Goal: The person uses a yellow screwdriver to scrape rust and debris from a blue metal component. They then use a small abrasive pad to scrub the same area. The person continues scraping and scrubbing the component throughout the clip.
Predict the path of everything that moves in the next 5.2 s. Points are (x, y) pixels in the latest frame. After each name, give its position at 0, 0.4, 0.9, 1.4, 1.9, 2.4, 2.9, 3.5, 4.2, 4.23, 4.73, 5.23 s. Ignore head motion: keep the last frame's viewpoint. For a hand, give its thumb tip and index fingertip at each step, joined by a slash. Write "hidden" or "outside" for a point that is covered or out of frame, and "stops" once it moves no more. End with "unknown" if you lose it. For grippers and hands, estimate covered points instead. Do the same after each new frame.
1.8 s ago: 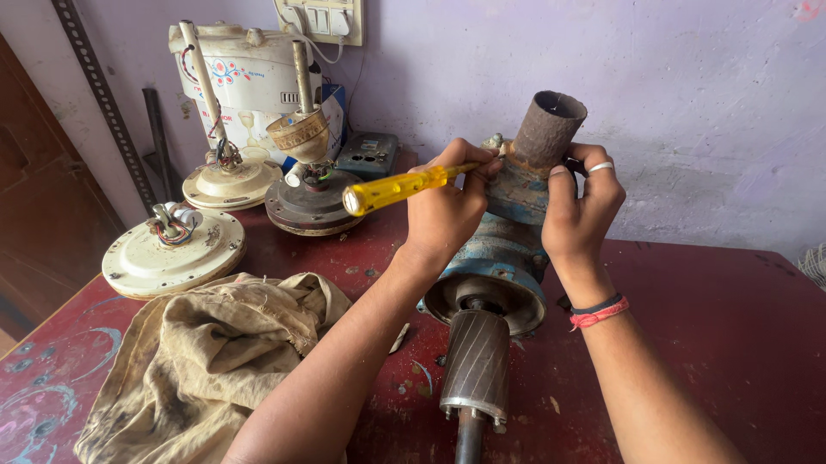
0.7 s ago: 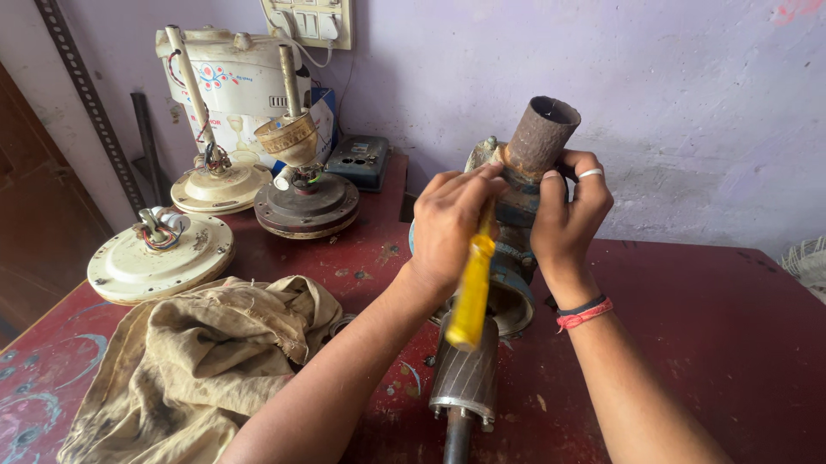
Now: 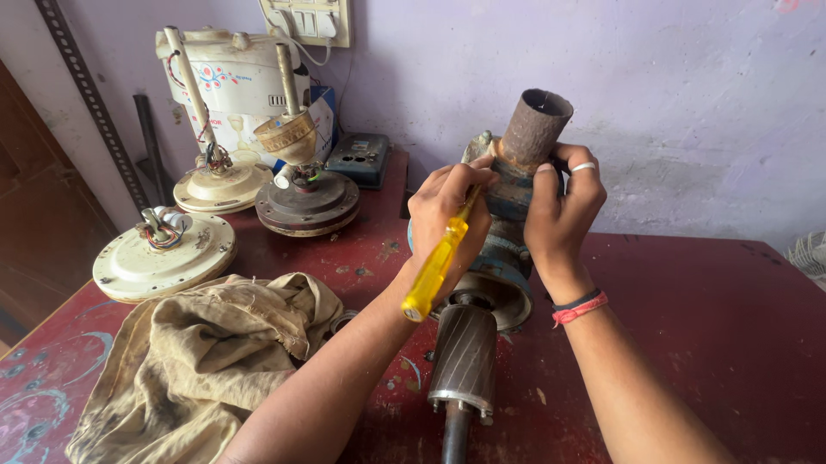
yellow screwdriver: (456, 231) (427, 203) (374, 122) (401, 85) (400, 85) (399, 92) (411, 79) (395, 87) (380, 84) (380, 84) (376, 101) (346, 94)
blue metal pump with rotor shaft: (488, 254) (481, 253) (475, 253) (472, 251) (471, 248) (470, 248) (472, 249) (473, 249) (469, 246) (470, 248) (469, 251) (467, 254)
left hand: (476, 189)/(486, 178) (480, 164)/(474, 169) (465, 139)/(458, 140) (458, 121)/(465, 135) (461, 116)/(468, 139) (463, 121)/(470, 141) (474, 128)/(474, 145) (451, 114)/(463, 129) (445, 116)/(453, 130) (445, 116)/(454, 130) (431, 118)/(451, 126) (410, 117)/(430, 130)
right hand: (547, 166)/(545, 156) (544, 167)/(542, 158) (543, 170)/(539, 160) (535, 170)/(534, 154) (536, 169)/(533, 153) (536, 172)/(533, 156) (538, 173)/(536, 156) (540, 169)/(538, 157) (613, 174)/(593, 175) (589, 208)/(571, 209) outside unknown

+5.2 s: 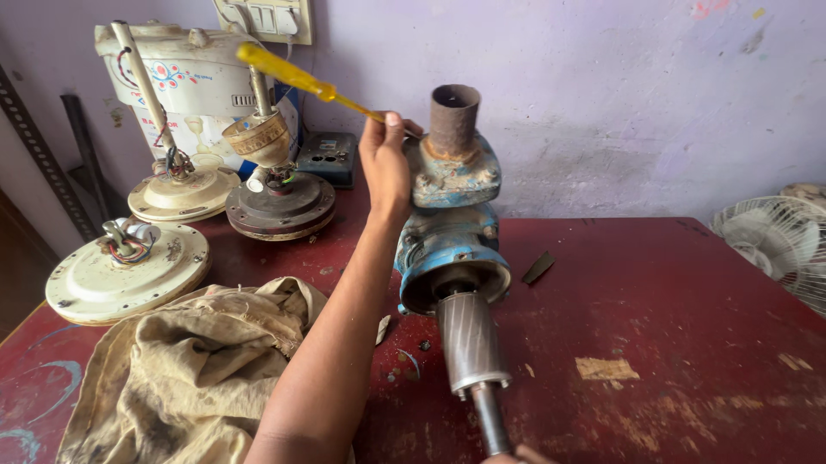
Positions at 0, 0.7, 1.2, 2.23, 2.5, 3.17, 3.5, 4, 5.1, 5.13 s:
yellow screwdriver: (325, 92) (344, 70) (357, 92) (429, 117) (553, 113) (584, 159) (576, 164) (582, 158) (577, 152) (577, 153)
blue metal pump with rotor shaft: (452, 242) (462, 238) (460, 233) (459, 232) (470, 227) (462, 220) stops
left hand: (390, 113)/(409, 125) (407, 115)/(415, 130) (421, 120)/(426, 126) (441, 146)/(441, 132) (456, 146)/(442, 126) (469, 181)/(427, 118) stops

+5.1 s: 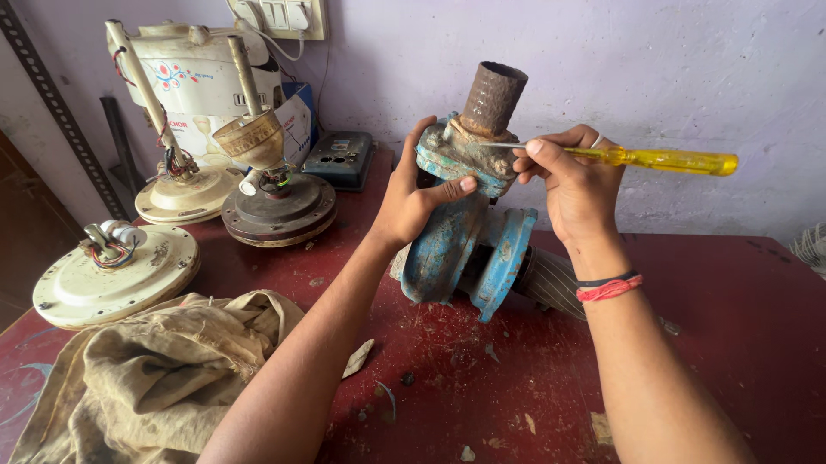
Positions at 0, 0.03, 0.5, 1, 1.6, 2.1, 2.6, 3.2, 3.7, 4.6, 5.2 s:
yellow screwdriver: (614, 156) (615, 157) (614, 161) (619, 157) (625, 155) (634, 156) (623, 159) (621, 157) (618, 161) (619, 157) (623, 157)

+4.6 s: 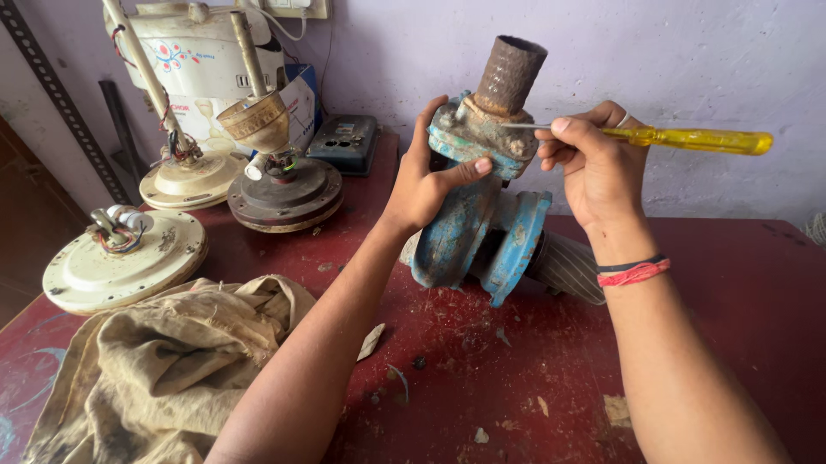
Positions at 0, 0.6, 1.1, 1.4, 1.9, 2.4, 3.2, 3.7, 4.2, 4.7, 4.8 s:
yellow screwdriver: (643, 137) (647, 137) (645, 135) (633, 137) (653, 134) (632, 141) (636, 140) (619, 143) (649, 137) (646, 142) (652, 137)
right hand: (565, 121)/(583, 125) (564, 123)/(580, 129) (566, 121)/(582, 124) (560, 123)/(574, 128) (567, 119)/(584, 123) (554, 124)/(570, 128) (549, 118)/(565, 124) (536, 126)/(550, 133) (562, 129)/(576, 130) (557, 125)/(570, 127) (558, 124)/(568, 126)

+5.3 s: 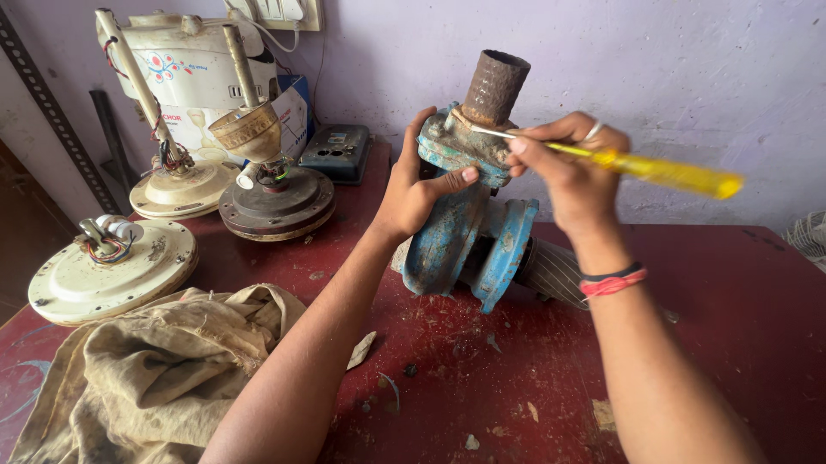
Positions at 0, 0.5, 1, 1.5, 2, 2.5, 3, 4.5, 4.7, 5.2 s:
yellow screwdriver: (607, 159) (611, 165) (605, 174) (619, 157) (615, 159) (627, 158) (613, 176) (552, 228) (559, 222) (524, 234)
left hand: (476, 174)/(433, 109) (476, 174)/(434, 108) (477, 174)/(434, 108) (479, 168)/(428, 110) (498, 173)/(456, 102) (498, 173)/(457, 106) (498, 172)/(459, 106) (488, 169)/(461, 108) stops
right hand: (522, 137)/(530, 138) (520, 138)/(531, 143) (521, 141)/(532, 147) (522, 140)/(519, 140) (519, 147)/(519, 139) (523, 144)/(527, 143) (515, 143)/(520, 144) (502, 150)/(510, 156) (504, 147)/(510, 152) (492, 153)/(501, 159)

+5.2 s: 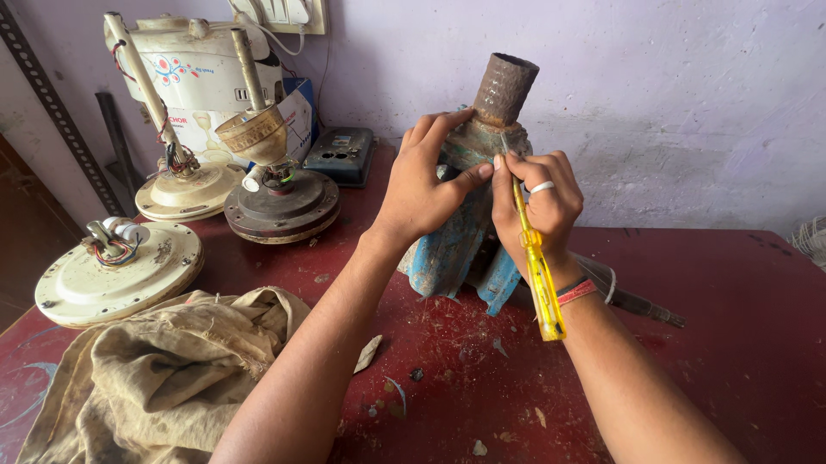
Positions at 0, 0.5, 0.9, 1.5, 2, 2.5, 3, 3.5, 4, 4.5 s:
yellow screwdriver: (530, 240) (603, 196) (622, 173) (573, 223) (598, 210) (619, 172) (616, 176) (609, 176) (592, 190) (619, 178)
right hand: (498, 158)/(507, 164) (512, 150)/(518, 149) (522, 143)/(527, 151) (510, 153)/(519, 160) (515, 153)/(522, 156) (521, 141)/(526, 153) (519, 139)/(526, 153) (516, 142)/(521, 155) (514, 140)/(518, 154) (512, 138)/(515, 152)

